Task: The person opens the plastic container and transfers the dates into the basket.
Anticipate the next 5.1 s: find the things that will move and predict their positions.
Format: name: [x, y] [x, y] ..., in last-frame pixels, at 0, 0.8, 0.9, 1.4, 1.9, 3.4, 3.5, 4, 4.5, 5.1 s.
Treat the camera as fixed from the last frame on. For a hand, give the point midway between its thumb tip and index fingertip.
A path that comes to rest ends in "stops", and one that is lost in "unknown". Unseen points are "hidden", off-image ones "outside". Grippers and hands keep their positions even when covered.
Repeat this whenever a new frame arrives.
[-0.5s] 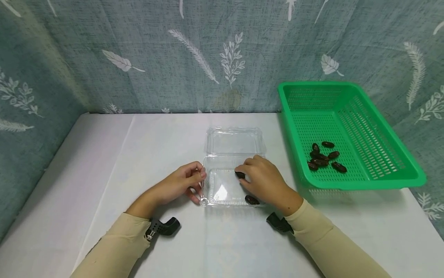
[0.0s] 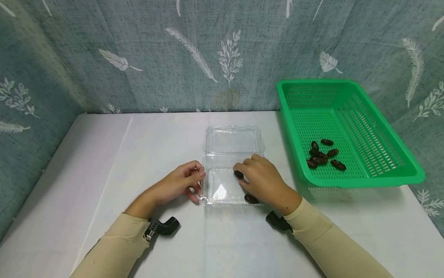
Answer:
dark brown date: [239, 175] [237, 173] [236, 172] [241, 161] [278, 143] [332, 152] [332, 152] hidden hidden hidden
right hand: [232, 175] [230, 174] [230, 172] [235, 162] [274, 146] [318, 153] [318, 153] [322, 143] [279, 168] [243, 190]

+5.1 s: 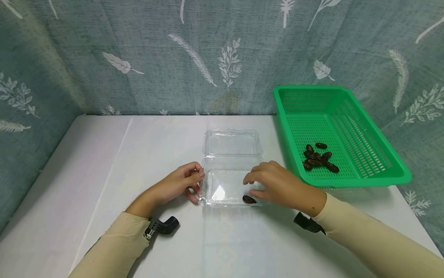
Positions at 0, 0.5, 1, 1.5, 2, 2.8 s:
dark brown date: [249, 199] [248, 198] [246, 197] [245, 196] [249, 187] [314, 156]
right hand: [242, 190] [236, 196] [240, 201] [238, 197] [242, 186] [307, 157]

